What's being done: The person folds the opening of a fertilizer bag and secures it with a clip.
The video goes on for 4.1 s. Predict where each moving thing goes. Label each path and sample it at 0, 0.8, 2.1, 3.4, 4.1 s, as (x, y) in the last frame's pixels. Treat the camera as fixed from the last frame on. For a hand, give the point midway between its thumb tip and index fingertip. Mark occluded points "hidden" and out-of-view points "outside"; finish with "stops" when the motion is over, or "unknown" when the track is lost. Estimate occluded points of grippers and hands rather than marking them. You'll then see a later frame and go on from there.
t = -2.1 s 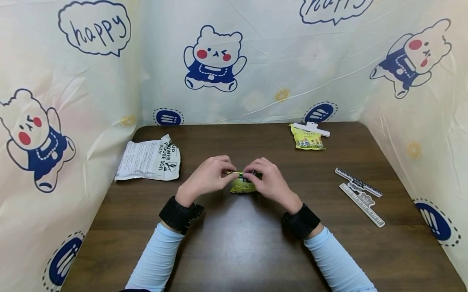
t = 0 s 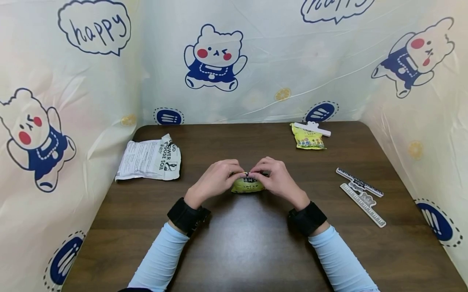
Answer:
long white bag clip: (360, 182) (360, 182) (360, 182) (360, 182) (330, 171)
right hand: (243, 176) (248, 175) (252, 174) (320, 171) (302, 164)

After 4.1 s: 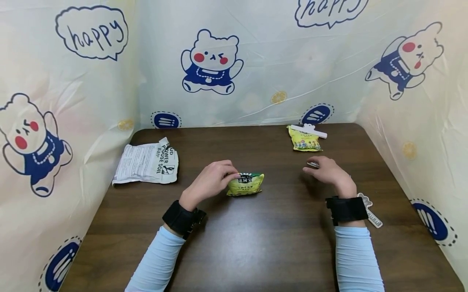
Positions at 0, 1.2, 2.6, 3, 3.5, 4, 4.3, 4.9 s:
long white bag clip: (326, 172) (314, 170) (308, 174) (291, 167) (279, 167) (278, 166) (272, 172) (269, 175)
right hand: (299, 165) (300, 173) (300, 168) (286, 166) (275, 169) (275, 168) (270, 173) (265, 177)

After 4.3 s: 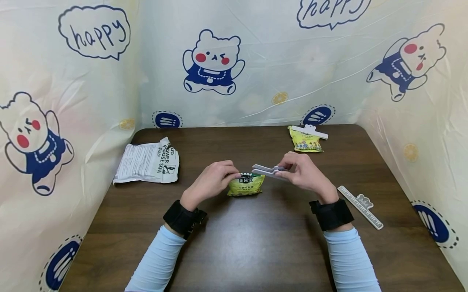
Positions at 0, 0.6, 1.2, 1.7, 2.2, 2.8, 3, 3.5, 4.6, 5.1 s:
long white bag clip: (273, 173) (270, 175) (267, 175) (267, 175) (267, 175) (265, 175) stops
right hand: (271, 174) (266, 177) (262, 178) (262, 176) (262, 176) (259, 176) (259, 176) (260, 176) (256, 177) (256, 177)

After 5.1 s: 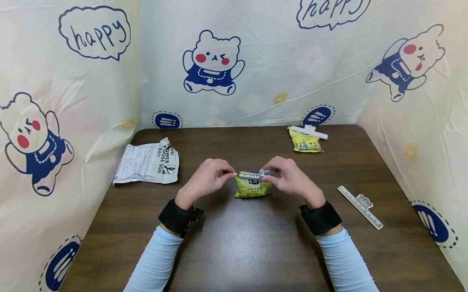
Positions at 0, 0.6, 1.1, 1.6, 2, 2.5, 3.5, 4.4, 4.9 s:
small yellow fertilizer bag: (253, 186) (253, 186) (253, 186) (253, 184) (254, 182) (255, 180) (255, 179) (253, 179) (260, 170)
long white bag clip: (262, 176) (260, 176) (260, 176) (259, 173) (260, 170) (259, 167) (259, 166) (260, 167) (268, 161)
left hand: (229, 176) (229, 176) (229, 175) (224, 176) (229, 198) (235, 202) (234, 197) (225, 194) (225, 194)
right hand: (256, 177) (253, 177) (260, 179) (261, 177) (261, 170) (263, 167) (259, 176) (247, 189) (257, 180)

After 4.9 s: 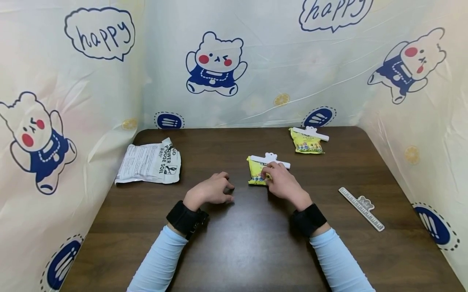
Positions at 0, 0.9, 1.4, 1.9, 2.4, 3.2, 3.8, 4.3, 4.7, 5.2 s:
small yellow fertilizer bag: (262, 171) (270, 168) (270, 163) (270, 160) (271, 159) (271, 154) (271, 151) (271, 147) stops
long white bag clip: (270, 161) (276, 158) (275, 152) (275, 150) (276, 149) (276, 144) (275, 141) (275, 137) stops
right hand: (259, 181) (257, 180) (258, 176) (261, 172) (261, 172) (261, 168) (262, 165) (262, 160) (262, 159) (260, 182)

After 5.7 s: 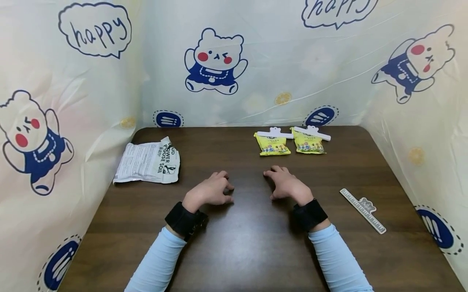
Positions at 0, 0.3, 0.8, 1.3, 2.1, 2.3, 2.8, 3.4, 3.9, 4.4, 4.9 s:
white and black soil bag: (148, 162) (148, 162) (148, 162) (148, 163) (177, 166) (192, 172) (191, 172) (200, 175) (222, 183) (225, 183) (232, 179)
left hand: (227, 195) (226, 193) (196, 166) (180, 171) (206, 183) (215, 186) (207, 184) (216, 191) (233, 207) (227, 204) (217, 180)
right hand: (260, 185) (260, 186) (261, 185) (260, 185) (260, 185) (259, 185) (257, 185) (252, 184) (248, 181) (249, 183) (249, 171)

